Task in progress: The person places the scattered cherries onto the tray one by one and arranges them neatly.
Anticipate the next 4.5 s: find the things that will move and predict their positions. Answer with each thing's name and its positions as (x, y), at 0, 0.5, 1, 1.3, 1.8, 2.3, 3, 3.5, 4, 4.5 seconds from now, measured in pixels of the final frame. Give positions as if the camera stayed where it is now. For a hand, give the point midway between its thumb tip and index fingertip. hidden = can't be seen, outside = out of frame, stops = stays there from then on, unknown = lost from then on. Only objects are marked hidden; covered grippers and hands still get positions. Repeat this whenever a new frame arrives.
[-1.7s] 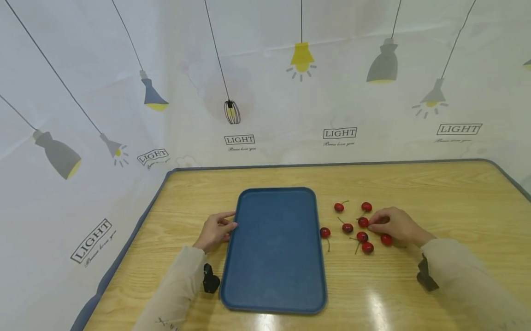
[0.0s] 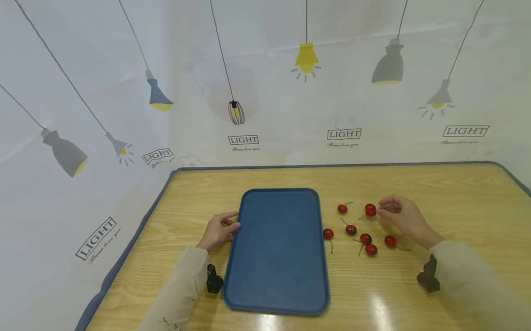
red cherry with stem: (371, 211) (361, 206) (346, 209) (334, 211) (301, 217) (272, 219) (254, 223) stops
right hand: (373, 205) (363, 202) (344, 197) (331, 197) (296, 202) (270, 204) (256, 209) (257, 213) stops

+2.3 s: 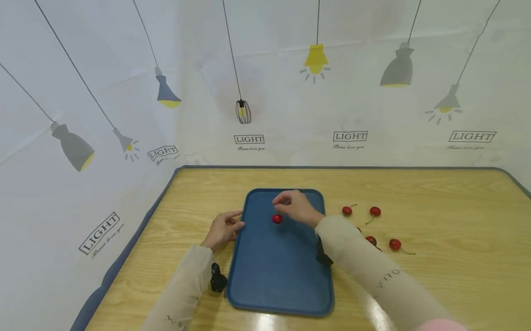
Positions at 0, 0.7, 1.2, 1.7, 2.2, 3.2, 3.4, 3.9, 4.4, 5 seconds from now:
red cherry with stem: (277, 219) (259, 223) stops
right hand: (275, 204) (261, 208) (261, 213) (261, 213) (261, 214) (260, 214) (262, 214) (278, 210) (336, 204) (369, 204)

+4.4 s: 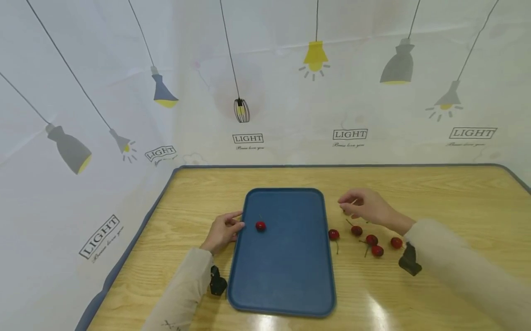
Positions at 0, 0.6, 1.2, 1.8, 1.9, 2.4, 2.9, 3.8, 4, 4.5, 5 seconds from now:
red cherry with stem: (376, 210) (376, 210) (376, 210) (375, 209) (374, 208) (372, 209) (370, 208) (370, 219) (372, 222) (372, 221) (370, 212)
right hand: (337, 203) (370, 203) (365, 206) (364, 209) (364, 208) (360, 208) (353, 210) (353, 213) (354, 211) (355, 207) (355, 200)

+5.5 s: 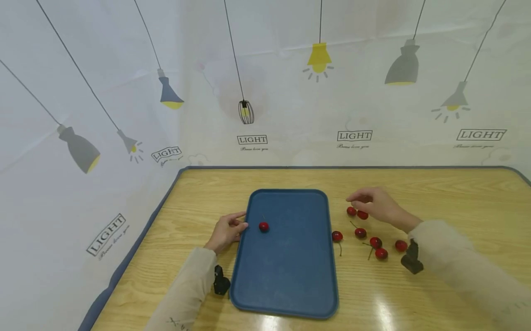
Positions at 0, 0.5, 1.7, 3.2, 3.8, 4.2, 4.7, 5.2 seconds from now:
red cherry with stem: (363, 214) (334, 218) (283, 227) stops
right hand: (346, 200) (325, 203) (279, 211) stops

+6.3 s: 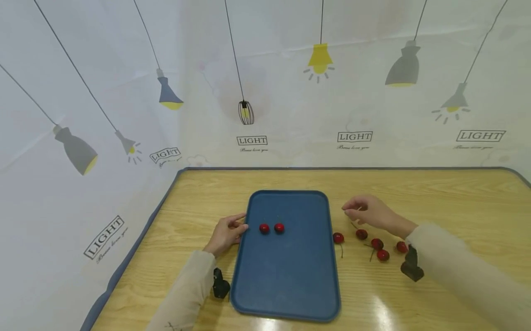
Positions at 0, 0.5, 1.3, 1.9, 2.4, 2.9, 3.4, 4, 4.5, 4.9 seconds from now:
red cherry with stem: (361, 234) (361, 234) hidden hidden hidden hidden (362, 238) (360, 238) (357, 234) (351, 226)
right hand: (341, 208) (348, 222) (343, 226) (343, 227) (343, 229) (343, 230) (343, 226) (342, 223) (344, 218) (340, 212)

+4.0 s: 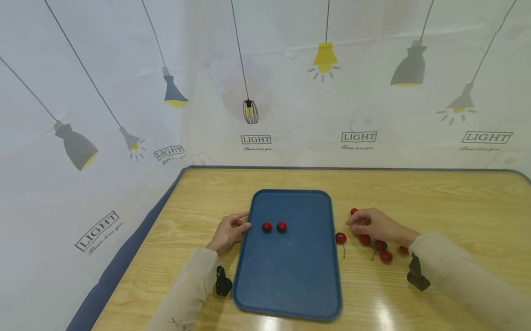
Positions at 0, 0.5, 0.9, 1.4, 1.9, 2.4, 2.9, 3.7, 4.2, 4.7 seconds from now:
red cherry with stem: (364, 239) (361, 235) (355, 226) (337, 224) (318, 220) (302, 224) (298, 225) stops
right hand: (346, 223) (348, 218) (344, 212) (328, 209) (310, 204) (297, 207) (294, 209) stops

